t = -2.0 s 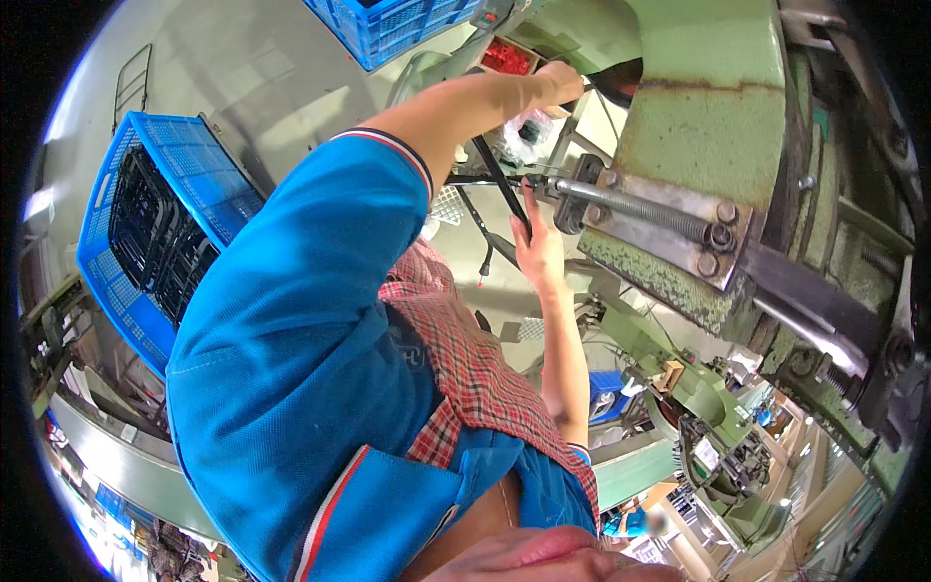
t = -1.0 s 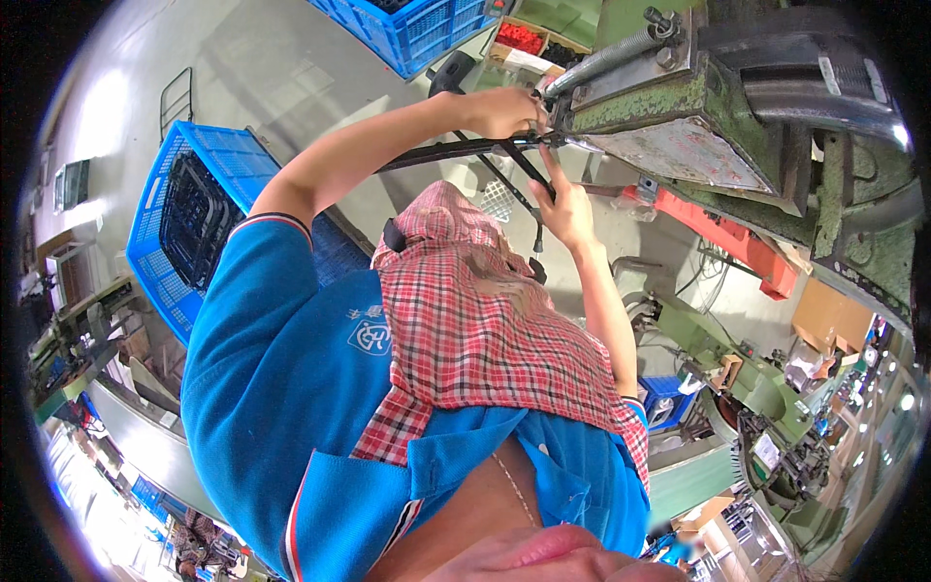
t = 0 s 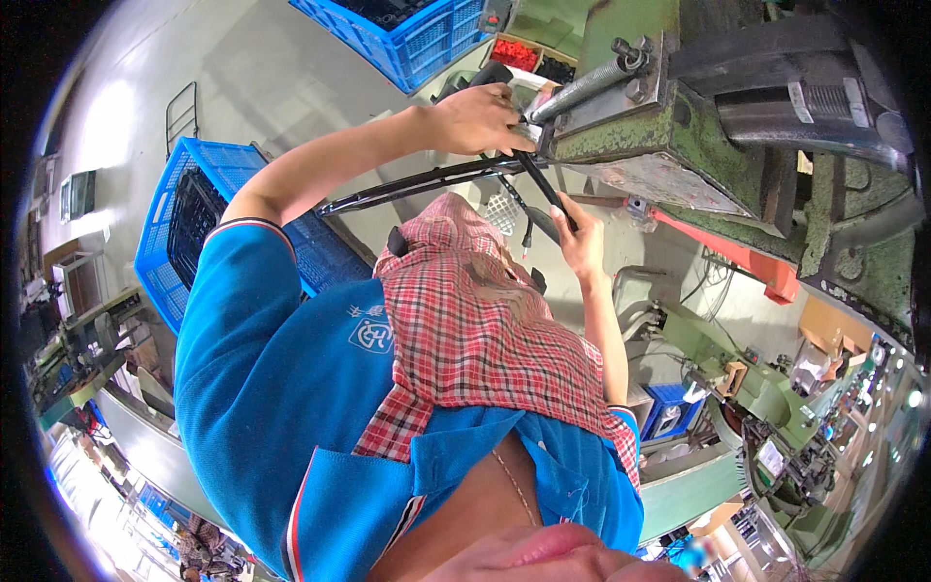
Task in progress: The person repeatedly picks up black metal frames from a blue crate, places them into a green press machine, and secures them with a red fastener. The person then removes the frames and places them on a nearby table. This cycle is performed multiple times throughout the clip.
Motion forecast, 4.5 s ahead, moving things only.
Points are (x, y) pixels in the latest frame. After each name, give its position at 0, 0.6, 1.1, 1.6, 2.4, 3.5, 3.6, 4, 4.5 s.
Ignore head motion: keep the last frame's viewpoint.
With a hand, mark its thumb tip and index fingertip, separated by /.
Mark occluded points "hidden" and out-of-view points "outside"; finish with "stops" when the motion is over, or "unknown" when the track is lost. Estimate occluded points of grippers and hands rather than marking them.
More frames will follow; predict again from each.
black folding tube frame assembly: (512, 164) (511, 161) (513, 163) (525, 165) (516, 170) (511, 168) (510, 167) (512, 177) (570, 281)
small red fastener: hidden hidden hidden hidden (532, 151) (534, 154) (533, 158) (528, 176) (535, 197)
left hand: (507, 142)/(537, 144) (513, 143)/(533, 130) (455, 138)/(455, 130) (525, 56)/(527, 57) (532, 166)/(529, 149) (427, 198)/(436, 177) (434, 193)/(442, 176) (427, 200)/(433, 181) (450, 244)/(439, 237)
right hand: (555, 210)/(558, 196) (563, 204)/(569, 192) (561, 211)/(567, 195) (559, 217)/(568, 203) (555, 210)/(563, 199) (558, 209)/(565, 197) (558, 208)/(565, 197) (547, 238)/(556, 220) (593, 270)/(591, 243)

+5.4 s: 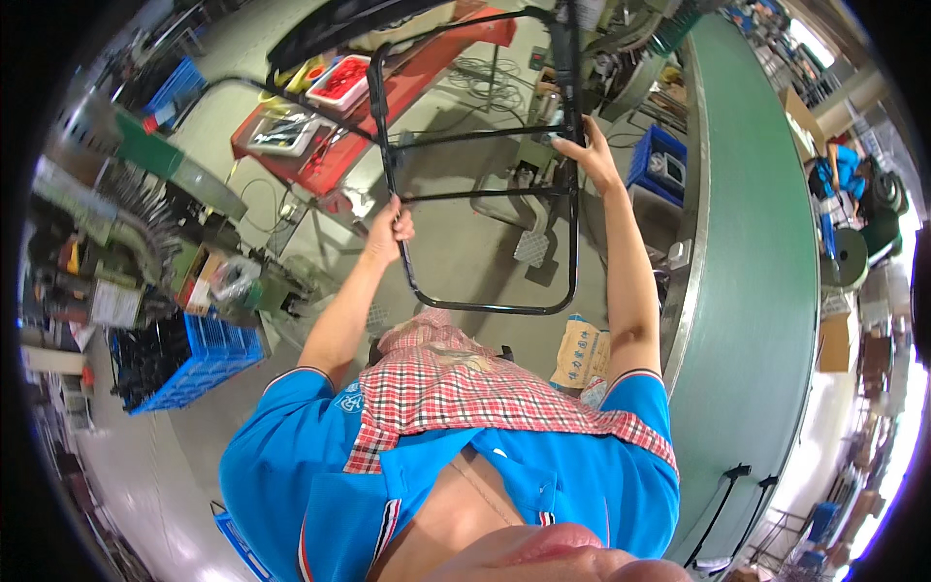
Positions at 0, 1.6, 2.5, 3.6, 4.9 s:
black folding tube frame assembly: (473, 153) (547, 113) (547, 131) (542, 110) (538, 106)
left hand: (392, 195)/(407, 203) (538, 85)/(536, 81) (570, 102)/(575, 104) (551, 82)/(552, 86) (533, 94)/(552, 95)
right hand: (555, 138)/(571, 117) (573, 113)/(574, 100) (593, 130)/(584, 125) (560, 123)/(563, 115) (562, 103)/(563, 96)

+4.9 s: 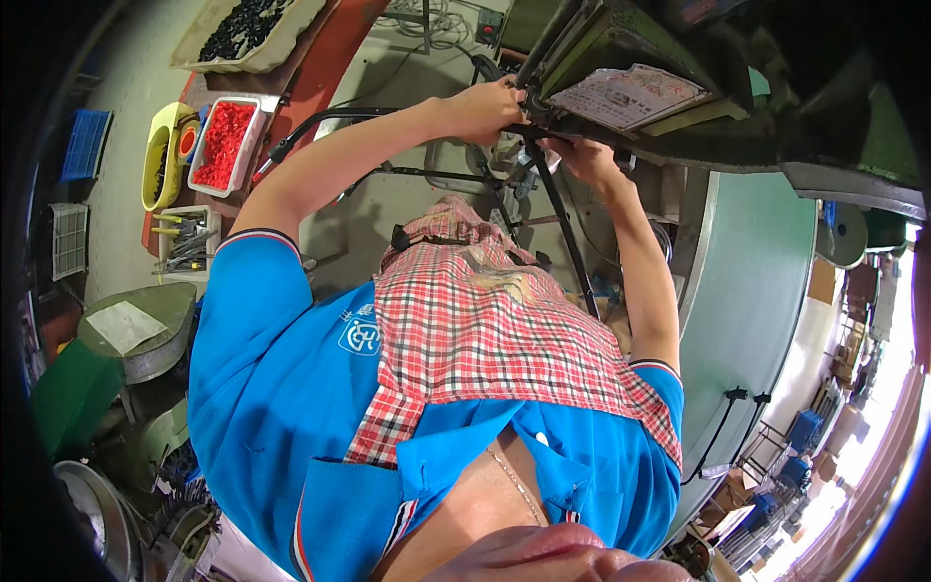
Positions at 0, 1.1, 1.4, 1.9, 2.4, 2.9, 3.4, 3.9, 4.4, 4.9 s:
black folding tube frame assembly: (502, 153) (519, 159) (522, 158) (528, 164) (526, 156) (519, 162) (521, 162) (520, 164) (519, 162) (485, 207)
left hand: (494, 132)/(523, 129) (481, 145)/(460, 141) (481, 147)/(458, 144) (489, 152)/(465, 152) (484, 148)/(460, 147) (473, 144)/(449, 150) (474, 145)/(448, 151) (474, 151)/(453, 156) (474, 151)/(449, 158) (428, 220)/(413, 214)
right hand: (540, 145)/(540, 127) (562, 216)/(569, 211) (562, 210)/(569, 204) (566, 210)/(572, 199) (566, 210)/(571, 200) (564, 212)/(569, 205) (564, 213)/(570, 205) (564, 214)/(569, 207) (566, 215)/(572, 210) (523, 286)/(531, 271)

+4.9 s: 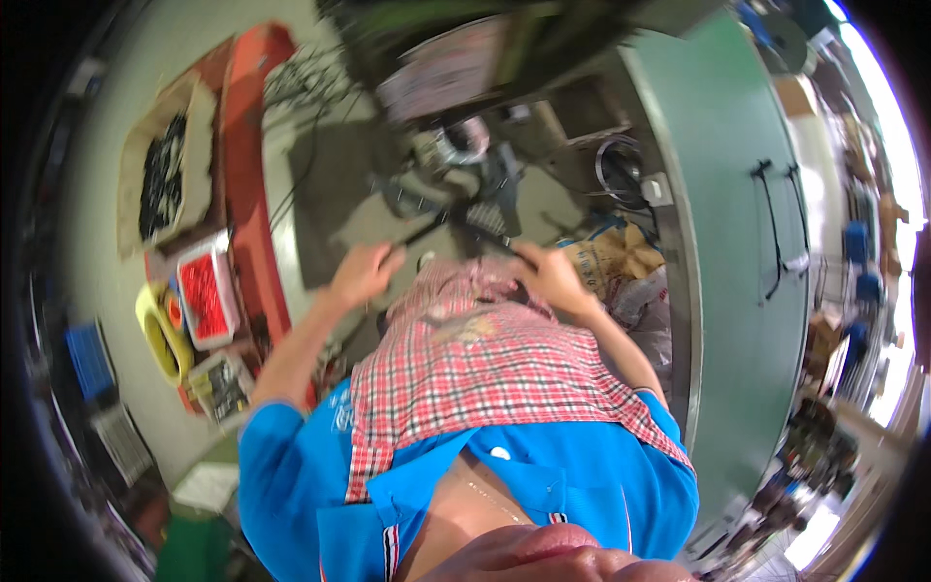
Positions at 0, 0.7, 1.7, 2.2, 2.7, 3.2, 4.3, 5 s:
black folding tube frame assembly: (454, 215) (764, 106) (667, 11) stops
black U-shaped handle with plastic end joints: (783, 230) hidden (782, 266) (782, 378) stops
left hand: (405, 254)/(390, 258) (736, 103)/(742, 86) (575, 241)/(570, 236) (538, 294)/(533, 291) (409, 330)/(405, 328) (408, 279)/(405, 275) (437, 208)/(437, 210) (422, 330)/(425, 331)
right hand: (520, 261)/(520, 245) (817, 243)/(832, 234) (743, 304)/(748, 307) (688, 268)/(693, 258) (468, 140)/(472, 135) (471, 136)/(470, 133) (463, 143)/(459, 138) (463, 133)/(467, 125)

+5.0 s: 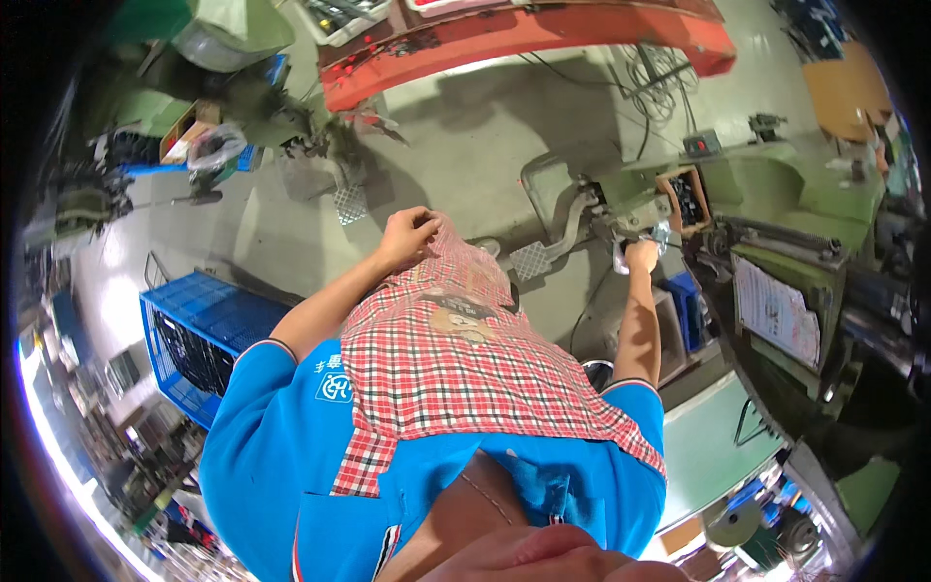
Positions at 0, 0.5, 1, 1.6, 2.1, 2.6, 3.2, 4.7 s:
black U-shaped handle with plastic end joints: outside outside outside outside outside (507, 576) (245, 447) (108, 369)
left hand: (437, 222)/(436, 225) (431, 207)/(428, 212) (233, 183)/(234, 183) (168, 201)/(165, 203) (266, 189)/(266, 186) (401, 266)/(398, 264) (296, 342)/(299, 336) (155, 384)/(156, 383)
right hand: (631, 240)/(638, 242) (671, 248)/(668, 243) (660, 235)/(666, 242) (644, 267)/(642, 254) (533, 428)/(555, 432) (493, 562)/(497, 559) (377, 451)/(405, 452) (213, 291)/(219, 285)

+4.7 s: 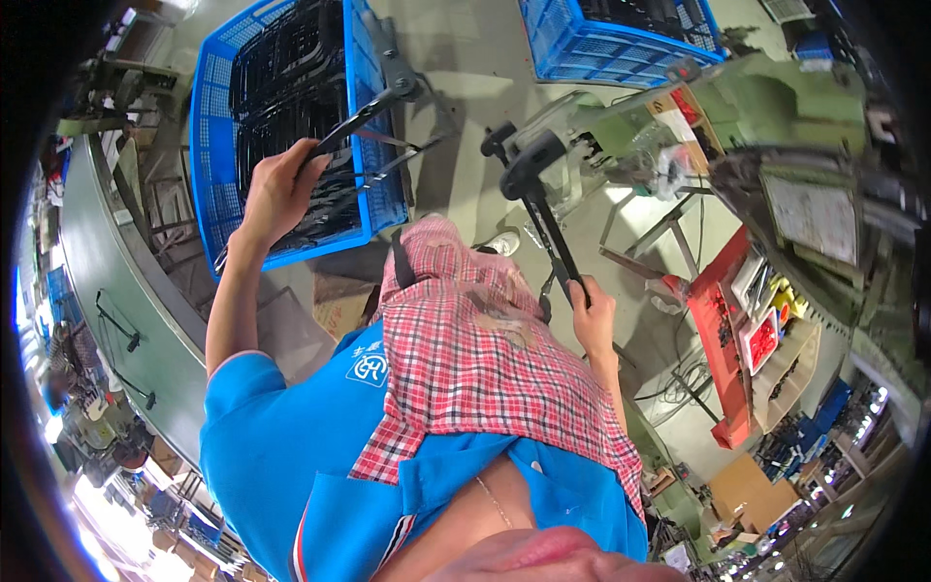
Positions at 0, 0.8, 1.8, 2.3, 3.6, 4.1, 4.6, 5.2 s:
black U-shaped handle with plastic end joints: (545, 226) (566, 268) (579, 241) (586, 221) (636, 193) (641, 183) (644, 180) (639, 188)
black tube frame with crossbars: (342, 160) (502, 169) (529, 151) (560, 173) (587, 146) (606, 166) (612, 169) (602, 160)
left hand: (328, 157)/(324, 151) (521, 178)/(522, 168) (523, 124)/(502, 124) (521, 152)/(519, 153) (622, 162)/(616, 158) (700, 147)/(698, 146) (693, 148)/(695, 151) (710, 144)/(710, 142)
right hand: (573, 283)/(575, 281) (579, 303)/(595, 251) (586, 298)/(595, 271) (591, 281)/(599, 257) (648, 209)/(664, 194) (648, 220)/(672, 195) stops

